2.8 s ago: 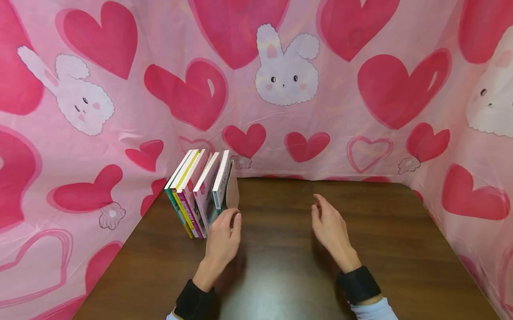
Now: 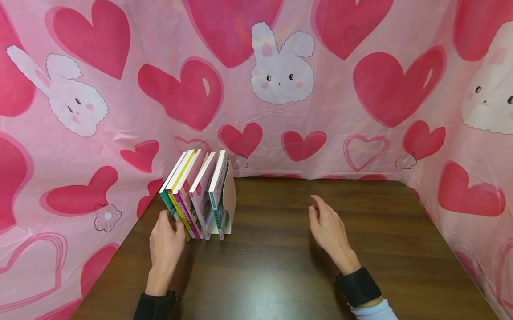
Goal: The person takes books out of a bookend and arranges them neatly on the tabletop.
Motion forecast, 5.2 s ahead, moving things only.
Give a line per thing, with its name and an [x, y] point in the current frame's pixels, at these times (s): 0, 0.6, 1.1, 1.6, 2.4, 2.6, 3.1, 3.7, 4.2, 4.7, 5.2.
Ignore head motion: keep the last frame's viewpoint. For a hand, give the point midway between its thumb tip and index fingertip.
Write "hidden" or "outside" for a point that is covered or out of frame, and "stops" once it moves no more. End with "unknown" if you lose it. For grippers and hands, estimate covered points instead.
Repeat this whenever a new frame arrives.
teal and yellow illustrated book: [175, 193] [173, 195] [172, 198] [171, 199] [172, 201] [172, 201] [171, 206] [170, 210] [169, 213] [167, 217] [165, 223]
left hand: [173, 218] [173, 220] [172, 224] [174, 216] [179, 217] [179, 218] [176, 222] [172, 227] [169, 230] [166, 236] [163, 243]

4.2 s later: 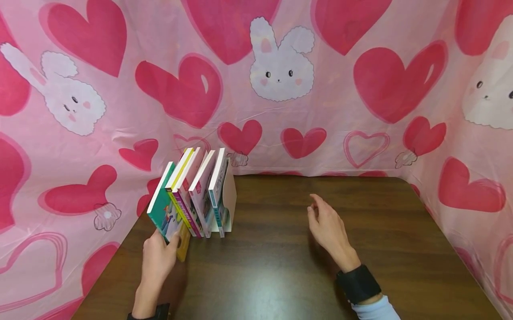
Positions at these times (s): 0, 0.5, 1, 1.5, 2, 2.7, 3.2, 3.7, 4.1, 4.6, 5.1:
teal and yellow illustrated book: [168, 212] [167, 216] [165, 222] [163, 227] [162, 232] [162, 237] [162, 242] [165, 243] [167, 244] [172, 243] [182, 242]
left hand: [169, 229] [166, 234] [164, 242] [162, 247] [160, 253] [158, 262] [159, 269] [162, 271] [165, 271] [171, 268] [179, 267]

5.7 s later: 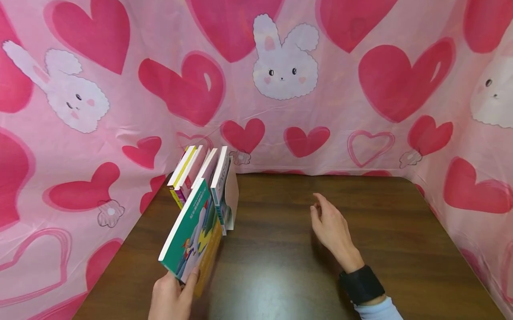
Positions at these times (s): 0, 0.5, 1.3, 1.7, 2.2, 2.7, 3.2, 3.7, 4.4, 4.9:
teal and yellow illustrated book: [194, 236] [203, 234] [216, 230] [224, 228] [230, 226] [237, 222] [242, 220] [248, 218] [254, 214] [264, 210]
left hand: [192, 261] [200, 259] [210, 250] [217, 246] [222, 243] [227, 236] [230, 232] [235, 229] [234, 222] [239, 214]
right hand: [314, 203] [315, 202] [313, 202] [312, 200] [307, 202] [292, 207] [278, 210] [278, 210] [284, 208] [291, 207]

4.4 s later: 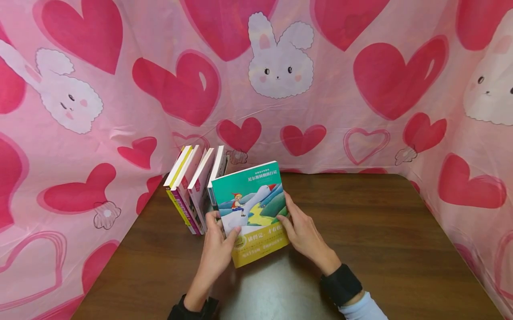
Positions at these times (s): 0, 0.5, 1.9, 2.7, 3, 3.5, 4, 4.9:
teal and yellow illustrated book: [252, 213] [261, 209] [273, 206] [283, 208] [286, 209] [289, 212] [290, 215] [289, 217]
left hand: [231, 222] [236, 213] [245, 205] [258, 205] [261, 206] [266, 210] [269, 211] [270, 214]
right hand: [281, 207] [288, 205] [296, 204] [305, 208] [308, 210] [307, 215] [311, 216] [310, 220]

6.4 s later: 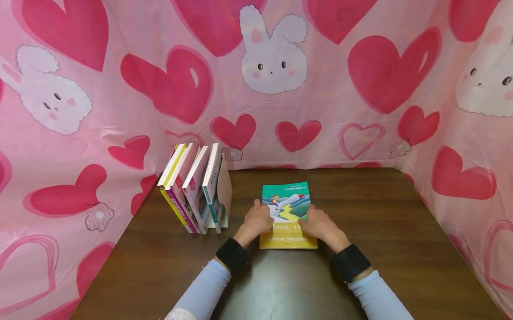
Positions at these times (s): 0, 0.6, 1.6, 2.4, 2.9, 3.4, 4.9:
left hand: [270, 216] [270, 218] [268, 215] [247, 215] [208, 218] [172, 217] [172, 208]

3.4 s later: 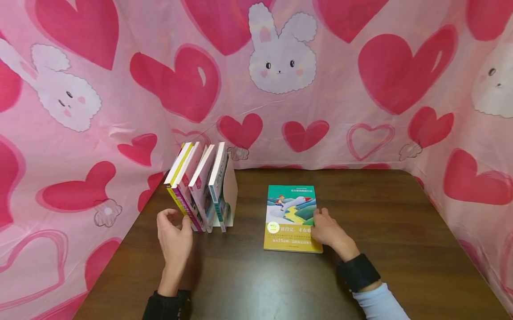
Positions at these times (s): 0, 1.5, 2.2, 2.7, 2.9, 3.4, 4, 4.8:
left hand: [177, 215] [178, 206] [178, 203] [177, 204] [177, 204] [175, 207] [175, 206] [178, 210]

